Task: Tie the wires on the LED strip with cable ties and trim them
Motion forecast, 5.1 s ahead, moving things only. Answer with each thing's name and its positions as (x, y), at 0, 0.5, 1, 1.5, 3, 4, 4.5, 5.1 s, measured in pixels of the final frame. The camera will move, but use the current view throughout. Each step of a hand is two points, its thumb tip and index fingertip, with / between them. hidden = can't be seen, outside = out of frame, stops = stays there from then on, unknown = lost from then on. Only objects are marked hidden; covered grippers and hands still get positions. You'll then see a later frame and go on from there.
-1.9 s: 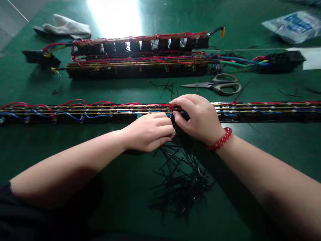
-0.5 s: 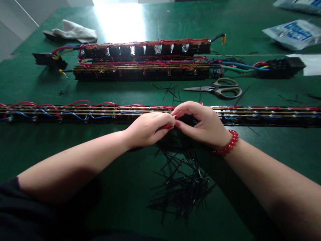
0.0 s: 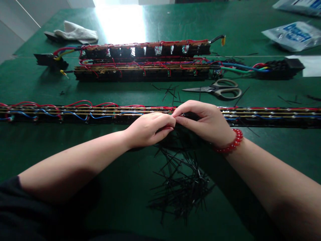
black cable tie: hidden hidden (172, 117) (171, 117) (181, 106) (185, 102) (178, 108) (176, 110)
left hand: (171, 128)/(171, 129) (169, 128)/(172, 129) (165, 117)/(167, 114) (164, 113)/(165, 114) (166, 117)/(166, 114) (164, 116)/(166, 114) stops
right hand: (174, 118)/(171, 118) (174, 120)/(175, 113) (174, 119)/(176, 108) (172, 118)/(172, 115) (187, 101)/(188, 97) (191, 97)/(194, 95) (182, 106)/(181, 106) (179, 109)/(176, 111)

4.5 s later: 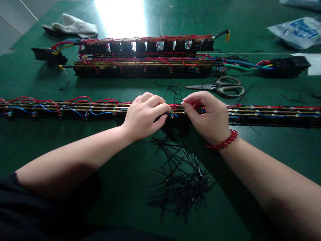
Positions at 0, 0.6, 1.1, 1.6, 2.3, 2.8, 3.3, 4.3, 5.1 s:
left hand: (165, 114)/(168, 112) (163, 115)/(168, 112) (169, 119)/(166, 118) (170, 126)/(169, 118) (167, 126)/(169, 118) (168, 120)/(171, 119) (167, 122)/(175, 124) (165, 123)/(170, 126) (170, 122)/(172, 122)
right hand: (184, 103)/(183, 103) (181, 106)/(178, 108) (180, 109)/(177, 111) (182, 109)/(178, 111) (181, 106)/(178, 106) (181, 107)/(178, 108) (181, 109)/(176, 110) stops

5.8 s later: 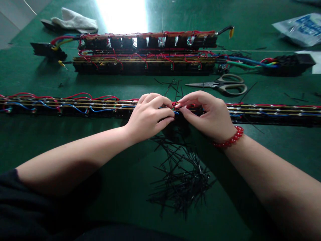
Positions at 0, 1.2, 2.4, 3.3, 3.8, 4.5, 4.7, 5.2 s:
black cable tie: (176, 108) (176, 110) (175, 111) (176, 112) (176, 112) (176, 112) (175, 113) (176, 115)
right hand: (181, 109)/(176, 105) (181, 111)/(178, 109) (180, 112)/(176, 112) (181, 110)/(177, 113) (180, 111)/(178, 112) (179, 111)/(177, 112) (178, 112)/(177, 112) (176, 117)/(174, 114)

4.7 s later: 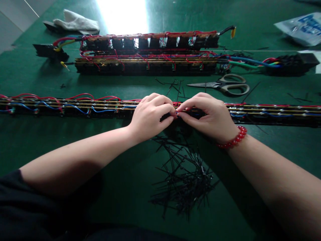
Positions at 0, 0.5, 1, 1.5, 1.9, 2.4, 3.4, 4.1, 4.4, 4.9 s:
left hand: (172, 114)/(172, 115) (173, 112)/(173, 114) (175, 113)/(171, 113) (175, 113)/(172, 113) (173, 114)/(173, 112) (176, 114)/(177, 109) (173, 114)/(175, 112) (173, 115)/(173, 116) stops
right hand: (180, 112)/(179, 113) (178, 117)/(175, 114) (181, 114)/(176, 115) (179, 114)/(176, 116) (179, 114)/(175, 116) (180, 113)/(175, 116) (182, 114)/(178, 115) (178, 119)/(175, 115) stops

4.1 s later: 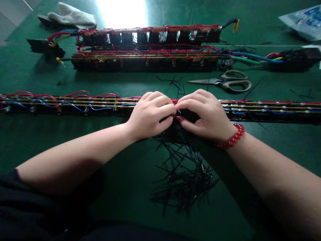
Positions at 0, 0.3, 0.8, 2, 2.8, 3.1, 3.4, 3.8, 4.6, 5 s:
left hand: (173, 113)/(173, 114) (172, 113)/(173, 114) (171, 113)/(172, 115) (171, 114)/(172, 115) (172, 113)/(172, 115) (172, 114)/(172, 115) (173, 114)/(173, 116) (175, 115)/(174, 117) (177, 115)/(173, 120) (177, 119)/(172, 122)

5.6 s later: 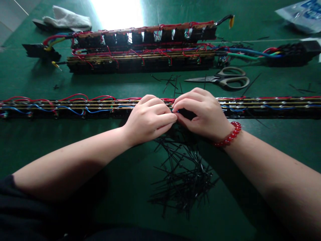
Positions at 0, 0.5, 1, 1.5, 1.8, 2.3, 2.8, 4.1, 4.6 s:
left hand: (174, 119)/(171, 122) (176, 119)/(171, 121) (174, 119)/(171, 120) (175, 120)/(171, 122) (176, 122)/(172, 124) (176, 123)/(170, 125) (176, 123)/(171, 125) (172, 125)/(169, 125) (167, 123)/(167, 124)

